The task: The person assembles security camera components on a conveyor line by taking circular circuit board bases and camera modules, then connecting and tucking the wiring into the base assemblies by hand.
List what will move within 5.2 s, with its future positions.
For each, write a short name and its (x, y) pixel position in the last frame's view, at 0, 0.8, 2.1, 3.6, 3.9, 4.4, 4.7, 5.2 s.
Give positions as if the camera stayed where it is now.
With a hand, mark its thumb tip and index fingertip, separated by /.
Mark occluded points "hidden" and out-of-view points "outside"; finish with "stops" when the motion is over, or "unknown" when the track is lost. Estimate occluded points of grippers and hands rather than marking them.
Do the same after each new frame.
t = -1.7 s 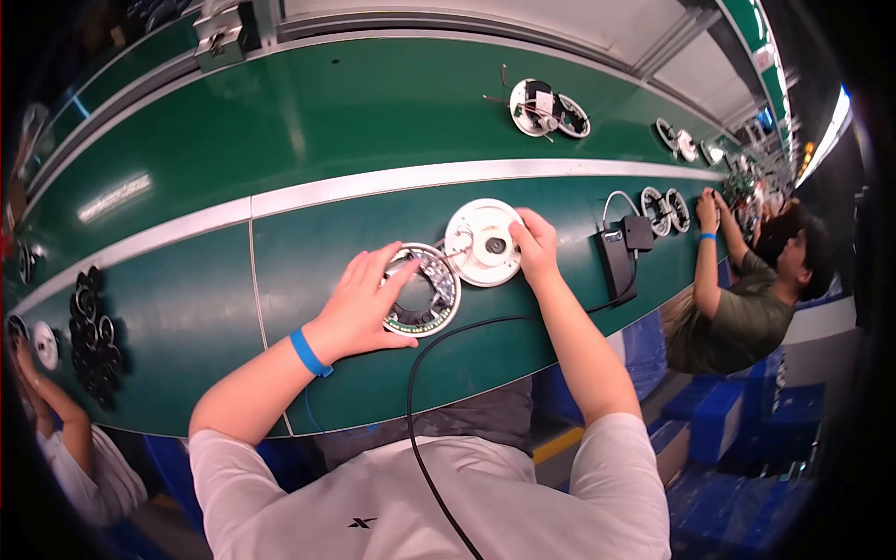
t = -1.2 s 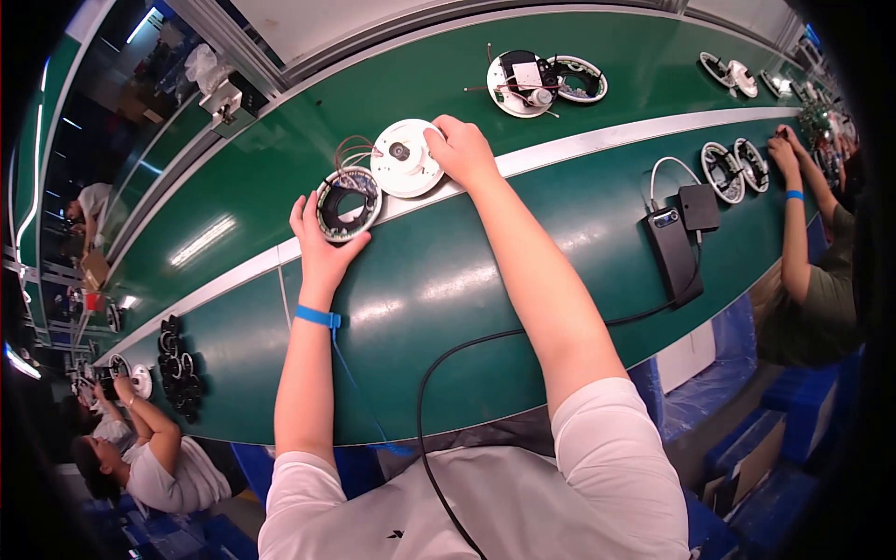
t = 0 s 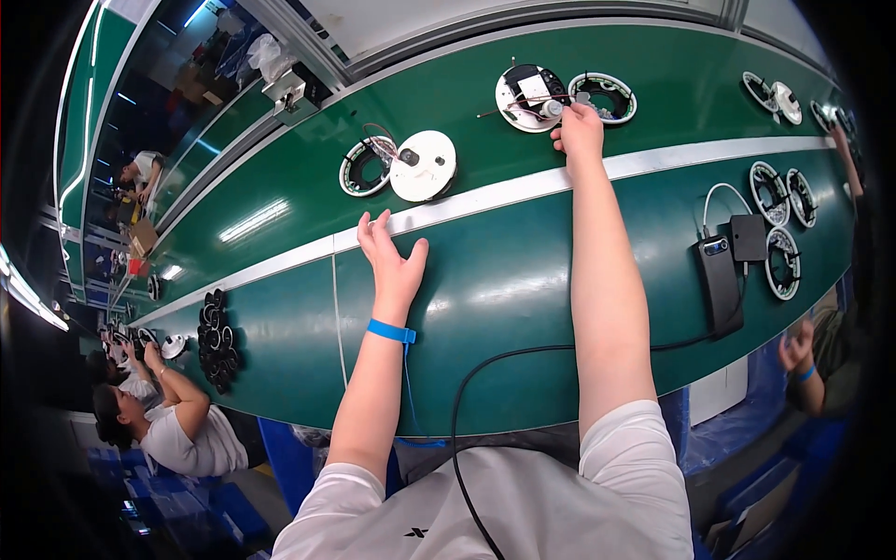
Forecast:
white round camera module: (531, 98) (469, 149) (574, 260) (604, 322) (613, 318) (603, 311) (611, 308) (626, 315)
ring-shaped circuit board base: (603, 98) (603, 98) (603, 98) (603, 98) (603, 98) (603, 98) (603, 98) (460, 169)
left hand: (418, 242)/(387, 211) (462, 246)/(449, 213) (481, 234)/(479, 237) (474, 231)/(468, 221) (470, 229)/(463, 218) (477, 204)/(457, 168) (479, 163)/(463, 128) (446, 185)/(446, 172)
right hand: (563, 105)/(566, 105) (549, 131)/(547, 137) (649, 249)/(637, 252) (669, 291)/(664, 277) (667, 286)/(660, 267) (653, 277)/(658, 248) (655, 272)/(658, 247) (649, 272)/(651, 250)

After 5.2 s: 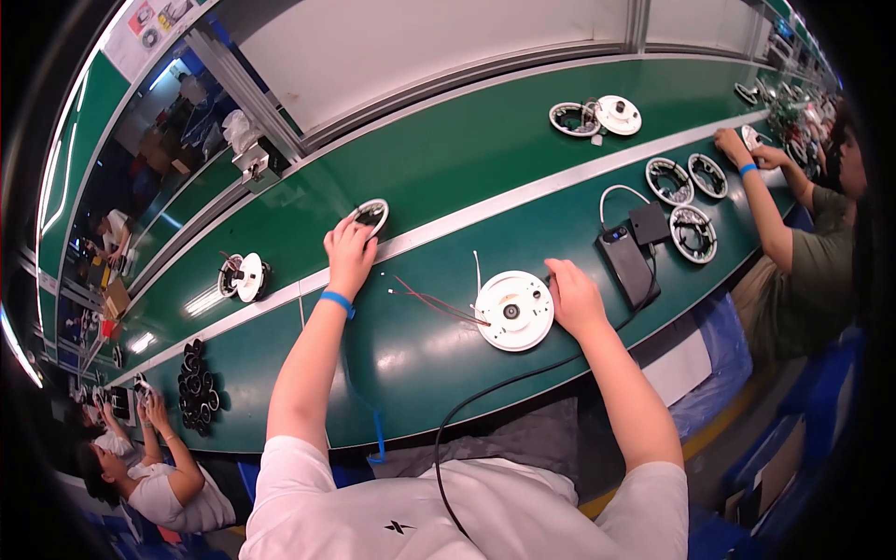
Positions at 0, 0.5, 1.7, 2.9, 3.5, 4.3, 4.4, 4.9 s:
ring-shaped circuit board base: (365, 220) (354, 359) (369, 354) (371, 359) (373, 357) (382, 359) stops
left hand: (370, 242)/(368, 230) (355, 386)/(359, 377) (379, 386)/(373, 368) (376, 392)/(370, 371) (377, 391)/(382, 376) (385, 359)/(387, 346) (389, 356)/(390, 345) (392, 349)/(392, 343)
right hand: (554, 280)/(550, 261) (587, 286)/(589, 279) (399, 347)/(399, 323) (400, 354)/(401, 328) (403, 354)/(403, 327) stops

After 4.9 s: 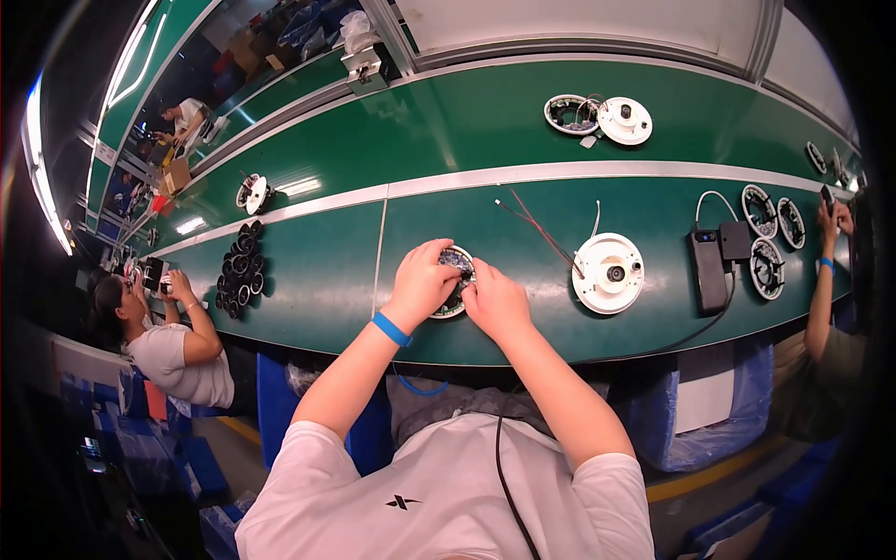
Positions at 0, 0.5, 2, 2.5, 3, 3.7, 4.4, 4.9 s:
white round camera module: (608, 273) (608, 273) (608, 273) (598, 273) (586, 270) (583, 253) (574, 276) (575, 281)
ring-shaped circuit board base: (449, 281) (449, 283) (519, 295) (524, 297) (527, 298) (535, 305) (541, 307) (543, 307)
left hand: (454, 279)/(457, 273) (457, 277)/(456, 273) (518, 318)/(529, 250) (513, 336)/(536, 260) (515, 334)/(539, 263) (517, 339)/(551, 269) (525, 334)/(552, 265) (528, 336)/(554, 266)
right hand: (470, 285)/(477, 263) (472, 286)/(478, 264) (621, 274)/(623, 274) (633, 241)/(635, 240) (604, 251)/(605, 250) (577, 281)/(579, 282) stops

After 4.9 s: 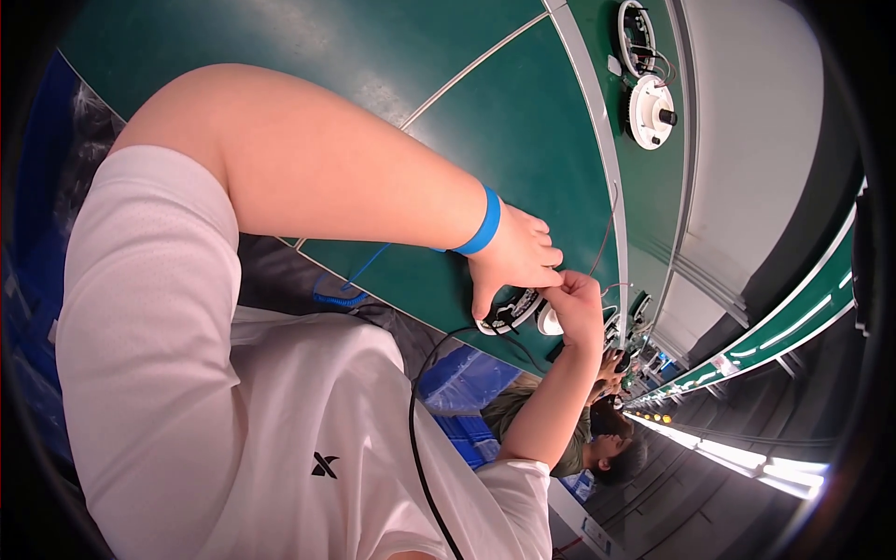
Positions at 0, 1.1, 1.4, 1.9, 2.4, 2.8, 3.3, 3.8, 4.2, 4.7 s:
white round camera module: (553, 314) (556, 313) (558, 311) (571, 310) (581, 315) (581, 315) (579, 310) (580, 301) stops
left hand: (473, 306)/(549, 276) (472, 305)/(552, 274) (468, 303)/(545, 273) (463, 299)/(540, 272) (464, 294)/(549, 268) (457, 296)/(544, 268) (461, 294)/(547, 269) (463, 298)/(547, 271) stops
right hand: (538, 287)/(541, 287) (534, 281)/(549, 287) (530, 278)/(554, 284) (526, 280)/(542, 274) (614, 309)/(613, 304) (630, 302)/(629, 289) (564, 314)/(563, 308) (528, 287)/(528, 291) (535, 285)/(534, 288) (538, 290)/(541, 290)

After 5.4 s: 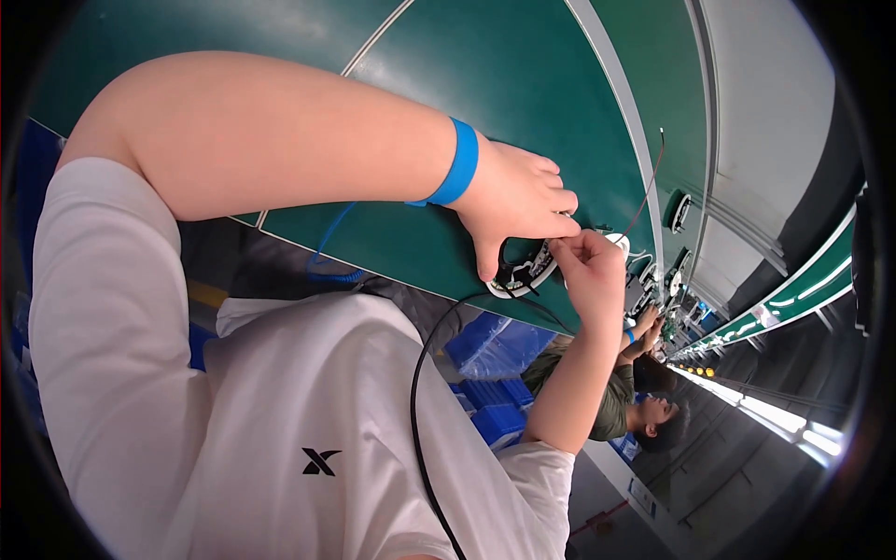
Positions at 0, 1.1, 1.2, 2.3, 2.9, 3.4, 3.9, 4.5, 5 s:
white round camera module: (613, 249) (610, 272) stops
right hand: (557, 241)/(564, 248) (646, 276)/(638, 268) (640, 263)/(631, 255) (556, 278)/(562, 276) (562, 253)/(553, 248) (551, 260)/(551, 266) (541, 260)/(542, 268) stops

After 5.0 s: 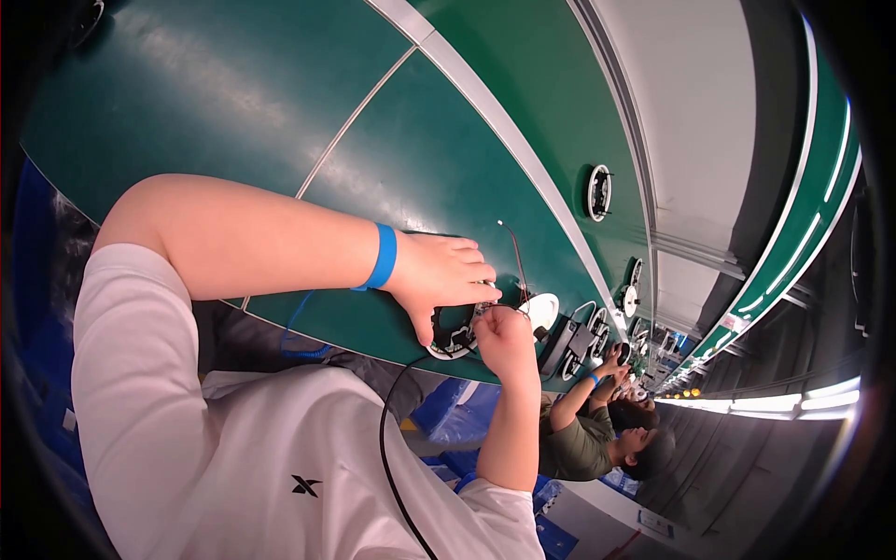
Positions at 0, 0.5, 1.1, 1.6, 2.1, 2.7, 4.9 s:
white round camera module: (538, 314) (538, 314) (538, 314) (538, 314) (538, 314) (538, 314) (503, 296)
left hand: (424, 335)/(495, 296) (421, 335)/(493, 294) (423, 336)/(493, 296) (421, 336)/(490, 296) (417, 340)/(489, 300) (418, 342)/(489, 303) (413, 351)/(464, 284)
right hand: (479, 319)/(483, 325) (478, 319)/(496, 328) (573, 238)/(571, 237) (587, 238)/(569, 230) (584, 347)/(576, 349) (475, 338)/(477, 340) (497, 323)/(495, 312)

